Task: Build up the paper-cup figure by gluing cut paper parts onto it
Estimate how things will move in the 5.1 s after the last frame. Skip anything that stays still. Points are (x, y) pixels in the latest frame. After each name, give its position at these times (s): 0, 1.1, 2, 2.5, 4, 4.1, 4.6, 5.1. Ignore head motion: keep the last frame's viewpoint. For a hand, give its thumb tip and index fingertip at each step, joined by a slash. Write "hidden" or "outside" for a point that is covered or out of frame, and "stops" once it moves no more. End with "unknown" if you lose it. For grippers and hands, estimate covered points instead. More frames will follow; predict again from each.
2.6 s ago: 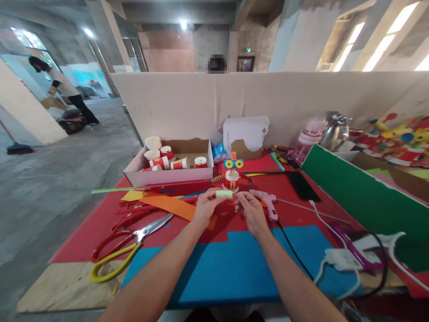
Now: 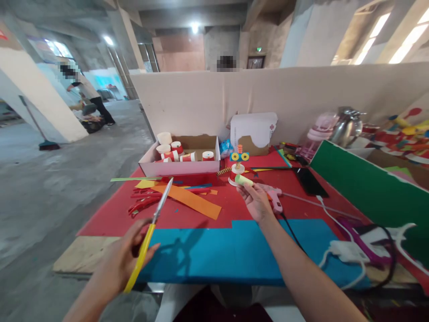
yellow-handled scissors: (151, 228) (224, 193) (226, 195) (227, 195) stops
light green paper roll: (244, 181) (262, 176) (258, 178) stops
left hand: (150, 241)/(149, 221) (216, 199)/(223, 185) (218, 200)/(226, 187) (218, 201)/(227, 187) (225, 202)/(229, 190) stops
right hand: (244, 182)/(245, 180) (268, 175)/(262, 179) (262, 176)/(257, 181) (262, 177)/(257, 176) (256, 178)/(251, 178) (256, 178)/(252, 177) (254, 179)/(252, 177) (262, 176)/(259, 176)

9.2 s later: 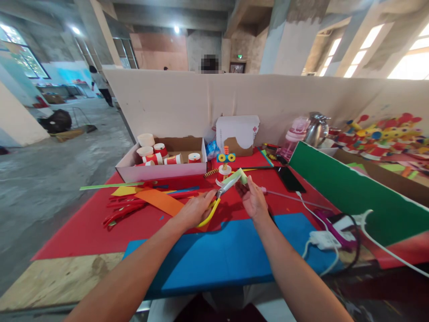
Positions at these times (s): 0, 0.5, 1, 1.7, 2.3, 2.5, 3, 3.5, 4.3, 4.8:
yellow-handled scissors: (218, 195) (217, 195) (217, 195) (217, 195) (217, 195) (217, 195) (217, 195) (217, 195) (215, 192) (207, 188)
light green paper roll: (243, 176) (243, 177) (243, 177) (242, 177) (242, 178) (241, 177) (241, 177) (242, 178) (243, 178) (233, 192)
short light green paper strip: hidden hidden hidden hidden hidden hidden hidden hidden (222, 184) (217, 209)
left hand: (212, 205)/(217, 194) (211, 205)/(217, 193) (212, 205)/(217, 192) (211, 204)/(216, 192) (211, 204)/(216, 194) (211, 205)/(216, 193) (213, 203)/(216, 195) (212, 204)/(216, 194) (210, 199)/(215, 186) (201, 194)/(206, 179)
right hand: (248, 175)/(245, 178) (246, 177)/(243, 179) (244, 178)/(242, 176) (244, 177)/(243, 178) (246, 177)/(244, 178) (243, 178)/(242, 178) (243, 179)/(242, 178) (243, 178)/(243, 179) (246, 175)/(247, 178) (232, 186)/(233, 188)

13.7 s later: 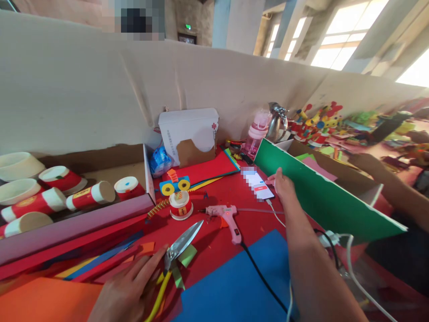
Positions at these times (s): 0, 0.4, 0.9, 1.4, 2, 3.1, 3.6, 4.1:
yellow-handled scissors: (168, 259) (169, 260) (168, 260) (168, 260) (169, 260) (158, 249) (157, 250) (90, 277)
left hand: (156, 272)/(168, 249) (157, 273)/(165, 251) (159, 274)/(166, 250) (158, 274)/(166, 249) (158, 274)/(167, 248) (149, 267)/(154, 240) (146, 267)/(153, 239) outside/(81, 262)
right hand: (278, 168)/(267, 181) (277, 168)/(266, 181) (277, 169)/(267, 182) (272, 167)/(264, 180) (273, 165)/(264, 179) (209, 210)/(199, 226) (197, 225)/(187, 244) (202, 221)/(189, 237)

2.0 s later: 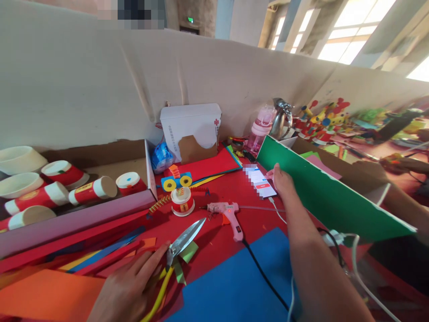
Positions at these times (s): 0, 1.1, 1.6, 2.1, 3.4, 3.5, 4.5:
yellow-handled scissors: (170, 256) (160, 245) (159, 245) (91, 272) outside (82, 316) outside
left hand: (159, 269)/(168, 243) (151, 262)/(156, 236) (148, 262)/(155, 235) (82, 321)/(83, 256) outside/(85, 311) outside/(93, 293) outside/(43, 306)
right hand: (276, 163)/(267, 176) (211, 207)/(201, 223) (199, 222)/(188, 240) (204, 218)/(190, 233) (199, 215)/(188, 231) (200, 214)/(189, 230) (196, 210)/(196, 226)

